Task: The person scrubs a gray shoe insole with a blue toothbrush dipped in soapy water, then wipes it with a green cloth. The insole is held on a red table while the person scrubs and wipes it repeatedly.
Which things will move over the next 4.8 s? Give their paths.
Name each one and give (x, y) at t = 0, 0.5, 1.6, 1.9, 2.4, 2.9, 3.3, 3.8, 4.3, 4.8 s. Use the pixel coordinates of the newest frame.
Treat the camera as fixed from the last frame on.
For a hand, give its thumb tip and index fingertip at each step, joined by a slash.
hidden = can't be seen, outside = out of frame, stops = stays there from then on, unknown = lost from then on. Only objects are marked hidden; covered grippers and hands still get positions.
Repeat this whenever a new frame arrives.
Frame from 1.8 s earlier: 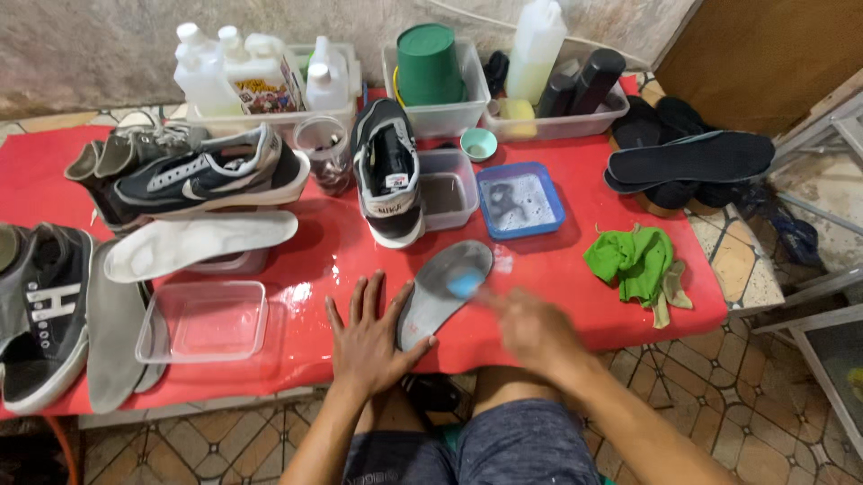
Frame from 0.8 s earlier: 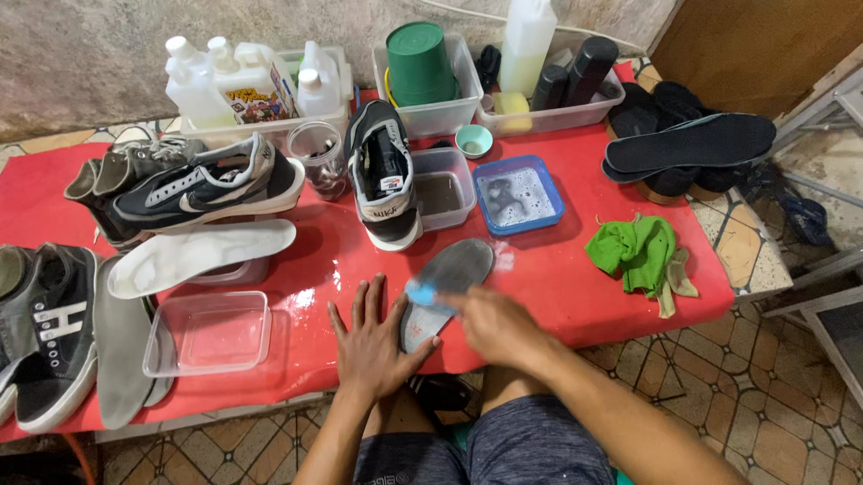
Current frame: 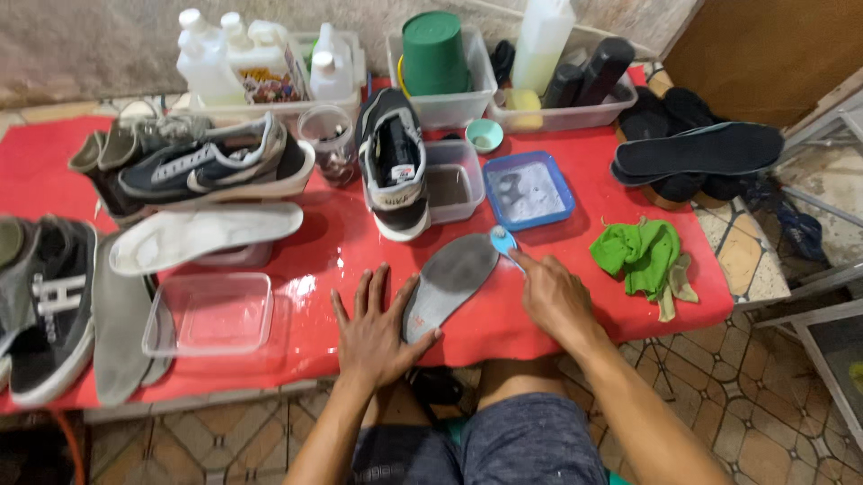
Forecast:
gray shoe insole: (449, 283) (446, 280) (439, 286) (437, 286) (428, 280) (433, 282) (432, 283) (434, 284) (445, 273) (438, 303)
blue toothbrush: (518, 257) (483, 305) (539, 200) (573, 162) (462, 305) (431, 310) (446, 297) (501, 281) (539, 287) (547, 286)
left hand: (437, 333)/(416, 276) (439, 333)/(416, 278) (422, 355)/(400, 293) (413, 346)/(386, 300) (393, 334)/(379, 298) (389, 348)/(383, 303) (388, 349)/(382, 304) (391, 348)/(384, 304) (441, 299)/(412, 264) (428, 318)/(421, 319)
right hand: (530, 280)/(512, 258) (496, 322)/(476, 302) (552, 207)/(533, 193) (578, 187)/(569, 144) (479, 324)/(462, 303) (446, 330)/(434, 315) (465, 314)/(462, 296) (510, 299)/(521, 295) (545, 307)/(537, 273) (549, 304)/(548, 271)

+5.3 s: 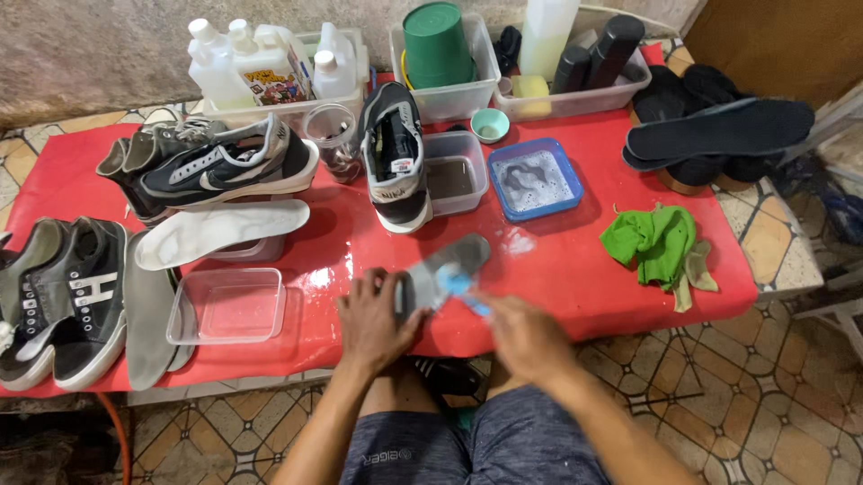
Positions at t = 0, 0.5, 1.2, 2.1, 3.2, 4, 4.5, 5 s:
blue toothbrush: (475, 303) (458, 307) (470, 277) (455, 327) (558, 211) (482, 289) (457, 318) (489, 268)
left hand: (420, 314)/(403, 275) (435, 321)/(400, 277) (436, 321)/(400, 280) (437, 327)/(391, 278) (406, 303)/(405, 305) (438, 326)/(406, 264) (441, 333)/(393, 264) (442, 334)/(394, 263)
right hand: (489, 319)/(470, 297) (475, 326)/(456, 309) (486, 296)/(491, 289) (485, 348)/(448, 324) (576, 228)/(555, 198) (500, 308)/(489, 300) (474, 333)/(464, 320) (508, 294)/(514, 291)

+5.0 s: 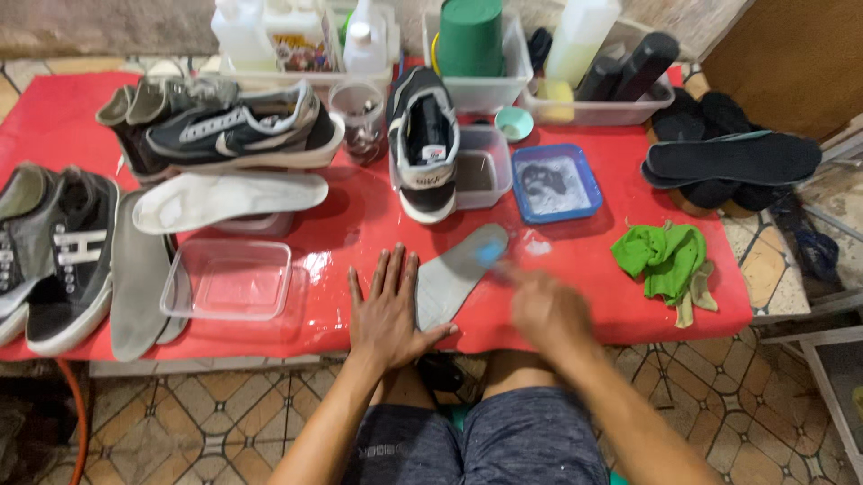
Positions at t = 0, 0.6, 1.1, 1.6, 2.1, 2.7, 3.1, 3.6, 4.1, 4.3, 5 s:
blue toothbrush: (508, 269) (516, 257) (457, 292) (522, 251) (533, 245) (539, 271) (548, 276) (589, 259) (579, 193) (585, 191) (490, 307)
left hand: (457, 330)/(413, 254) (459, 330)/(416, 255) (457, 331)/(416, 256) (461, 330)/(416, 256) (460, 328)/(418, 254) (457, 330)/(439, 262) (458, 328)/(439, 263) (458, 334)/(435, 265) (442, 319)/(431, 270) (440, 310)/(419, 275) (425, 315)/(420, 281)
right hand: (526, 297)/(531, 295) (527, 272)/(506, 252) (472, 313)/(453, 296) (539, 261)/(541, 271) (548, 261)/(527, 238) (554, 281)/(530, 261) (565, 293)/(541, 273) (608, 288)/(587, 252) (601, 210)/(595, 187) (603, 209)/(593, 188) (525, 322)/(518, 307)

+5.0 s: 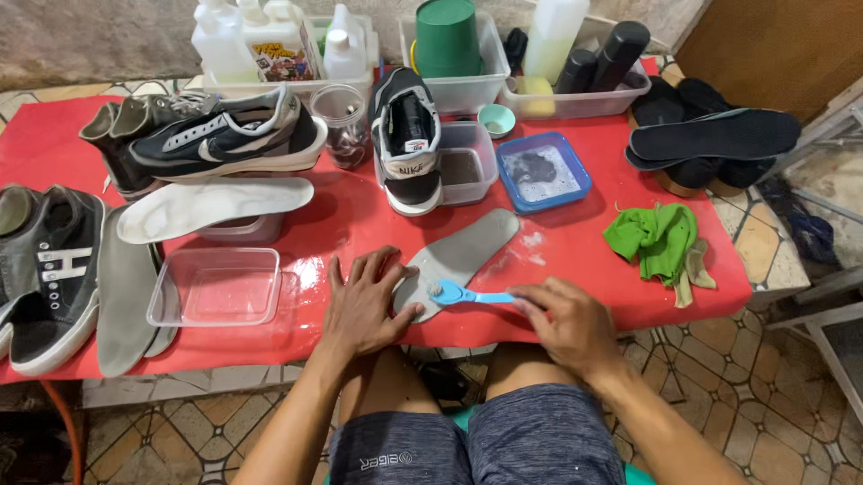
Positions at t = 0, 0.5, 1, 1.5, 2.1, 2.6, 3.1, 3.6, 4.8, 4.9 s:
gray shoe insole: (453, 261) (448, 264) (450, 263) (446, 262) (447, 259) (449, 263) (452, 263) (450, 264) (496, 287) (501, 303)
blue toothbrush: (484, 296) (525, 243) (483, 269) (452, 281) (448, 296) (519, 251) (488, 286) (520, 254) (568, 251) (573, 250)
left hand: (419, 309)/(412, 275) (430, 320)/(401, 274) (431, 321)/(394, 273) (430, 320)/(392, 274) (430, 327)/(391, 274) (427, 334)/(403, 277) (429, 334)/(410, 276) (429, 333)/(409, 275) (486, 291)/(469, 270) (494, 309)/(483, 299)
right hand: (521, 308)/(513, 294) (549, 261)/(548, 248) (511, 271)/(513, 264) (482, 279)/(479, 270) (490, 285)/(488, 273) (547, 265)/(543, 254) (523, 290)/(519, 279) (549, 264)/(548, 254) (594, 268)/(595, 267) (600, 267)/(601, 266)

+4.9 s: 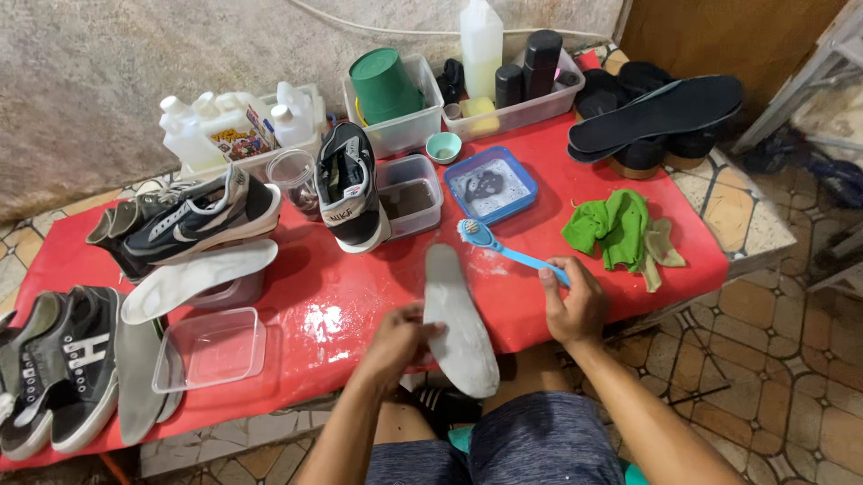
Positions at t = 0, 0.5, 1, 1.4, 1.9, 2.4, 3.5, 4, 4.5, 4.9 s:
gray shoe insole: (457, 321) (384, 306) (392, 304) (399, 308) stops
blue toothbrush: (516, 256) (522, 241) (505, 183) (477, 261) (427, 318) (449, 275) (449, 290) (436, 302) (465, 259) (447, 313)
left hand: (447, 328)/(442, 320) (407, 335)/(396, 322) (388, 339)/(373, 307) (396, 344)/(372, 307) (399, 343)/(372, 309) (399, 343)/(371, 312) (409, 338)/(371, 309) (413, 328)/(371, 303) (417, 332)/(373, 303) (416, 337)/(371, 306)
right hand: (544, 268)/(548, 267) (548, 254)/(552, 245) (533, 188)/(522, 180) (508, 277)/(499, 261) (456, 330)/(453, 320) (467, 296)/(464, 284) (469, 305)/(468, 294) (458, 316)/(453, 308) (480, 275)/(479, 267) (469, 325)/(469, 321)

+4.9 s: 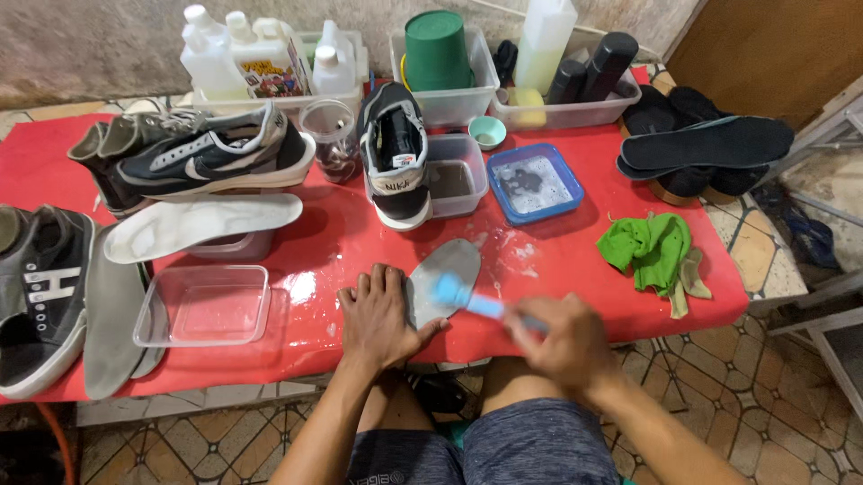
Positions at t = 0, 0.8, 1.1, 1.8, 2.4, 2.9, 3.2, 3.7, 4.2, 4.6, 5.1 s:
blue toothbrush: (485, 306) (528, 268) (520, 258) (464, 295) (467, 302) (497, 262) (493, 258) (517, 280) (540, 239) (484, 171) (473, 186)
right hand: (508, 322)/(507, 319) (549, 292)/(545, 283) (541, 280)/(536, 271) (487, 313)/(482, 302) (492, 319)/(487, 311) (520, 286)/(516, 273) (519, 287)/(513, 273) (540, 305)/(536, 294) (562, 267)/(556, 253) (512, 173)/(508, 142) (625, 271)/(690, 220)

